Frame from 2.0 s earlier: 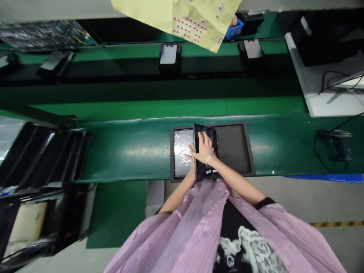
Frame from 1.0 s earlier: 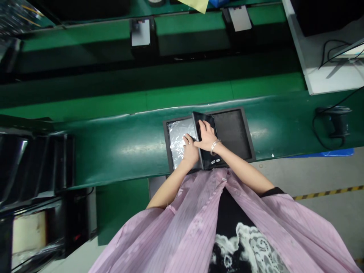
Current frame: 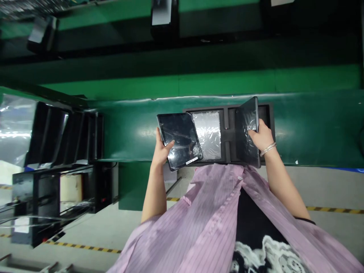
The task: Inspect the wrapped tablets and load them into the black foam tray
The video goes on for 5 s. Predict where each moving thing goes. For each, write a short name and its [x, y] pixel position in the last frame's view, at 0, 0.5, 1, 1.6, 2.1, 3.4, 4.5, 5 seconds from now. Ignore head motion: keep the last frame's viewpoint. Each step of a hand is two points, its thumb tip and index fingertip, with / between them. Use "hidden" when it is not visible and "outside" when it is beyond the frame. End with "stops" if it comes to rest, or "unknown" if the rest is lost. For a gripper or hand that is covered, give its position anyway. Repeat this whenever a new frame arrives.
film-wrapped gray tablet: [180, 140] [181, 139] [184, 137] [189, 135] hidden hidden hidden hidden
film-wrapped gray tablet: [248, 132] [247, 132] [223, 135] [225, 134] [259, 132] outside outside outside
left hand: [176, 141]/[157, 128] [178, 139]/[160, 126] [183, 138]/[166, 119] [193, 136]/[179, 116] unknown
right hand: [251, 131]/[250, 124] [250, 132]/[250, 123] [208, 135]/[218, 114] [208, 135]/[219, 113] [266, 126]/[267, 116] outside outside outside

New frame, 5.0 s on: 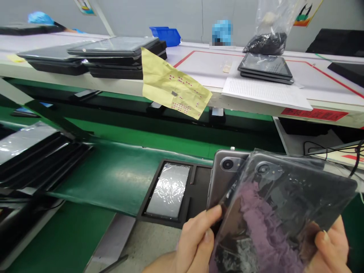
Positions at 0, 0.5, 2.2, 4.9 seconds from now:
film-wrapped gray tablet: [223, 186] [251, 193] [220, 207] [212, 194]
film-wrapped gray tablet: [279, 224] [251, 203] [220, 232] [201, 207]
left hand: [208, 239]/[208, 205] [209, 213]/[206, 202] [166, 199]/[172, 189] [208, 198]/[205, 189]
right hand: [318, 228]/[314, 203] [260, 206]/[266, 186] [275, 219]/[288, 216] unknown

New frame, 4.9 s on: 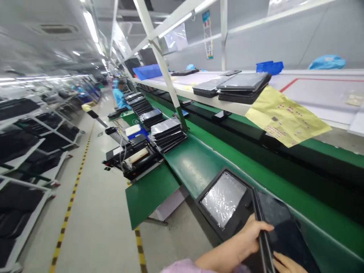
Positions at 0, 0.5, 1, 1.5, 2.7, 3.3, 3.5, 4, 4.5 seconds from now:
film-wrapped gray tablet: [280, 231] [244, 213] [235, 205] [270, 234] [265, 228] [266, 232] [263, 224] [231, 191] hidden
film-wrapped gray tablet: [260, 234] [281, 237] [269, 231] hidden hidden hidden hidden [258, 215] [258, 215]
film-wrapped gray tablet: [224, 199] [224, 199] [224, 199] [224, 199] [231, 175] [220, 146] [219, 144] [216, 147] [232, 145]
left hand: [275, 231]/[269, 219] [244, 212]/[242, 204] [235, 201]/[233, 196] [216, 187]/[213, 183] [225, 189]/[222, 185] [222, 172]/[226, 169] [221, 170]/[226, 167] [218, 172]/[222, 168] [223, 171]/[227, 167]

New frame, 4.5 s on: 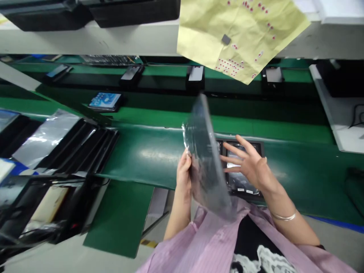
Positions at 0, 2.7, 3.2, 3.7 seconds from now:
film-wrapped gray tablet: [208, 159] hidden hidden [260, 170]
left hand: [193, 153]/[194, 144] [185, 172]/[184, 165] [226, 168]/[226, 154] unknown
right hand: [257, 157]/[234, 136] [335, 199]/outside [321, 187]/[360, 195] [294, 171]/[322, 178]

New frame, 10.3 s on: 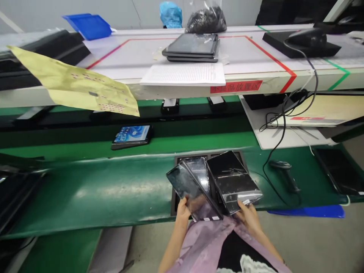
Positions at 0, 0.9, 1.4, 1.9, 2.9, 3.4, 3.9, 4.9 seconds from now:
film-wrapped gray tablet: hidden [225, 177] [230, 175] [194, 186] [197, 177] [189, 178] stops
black tablet with white label: [234, 180] outside [342, 162] stops
tablet with lit blue screen: [132, 134] [132, 134] [132, 134] [132, 134] [132, 134] [151, 134] [154, 142] [247, 156]
right hand: [237, 198]/[240, 199] outside unknown

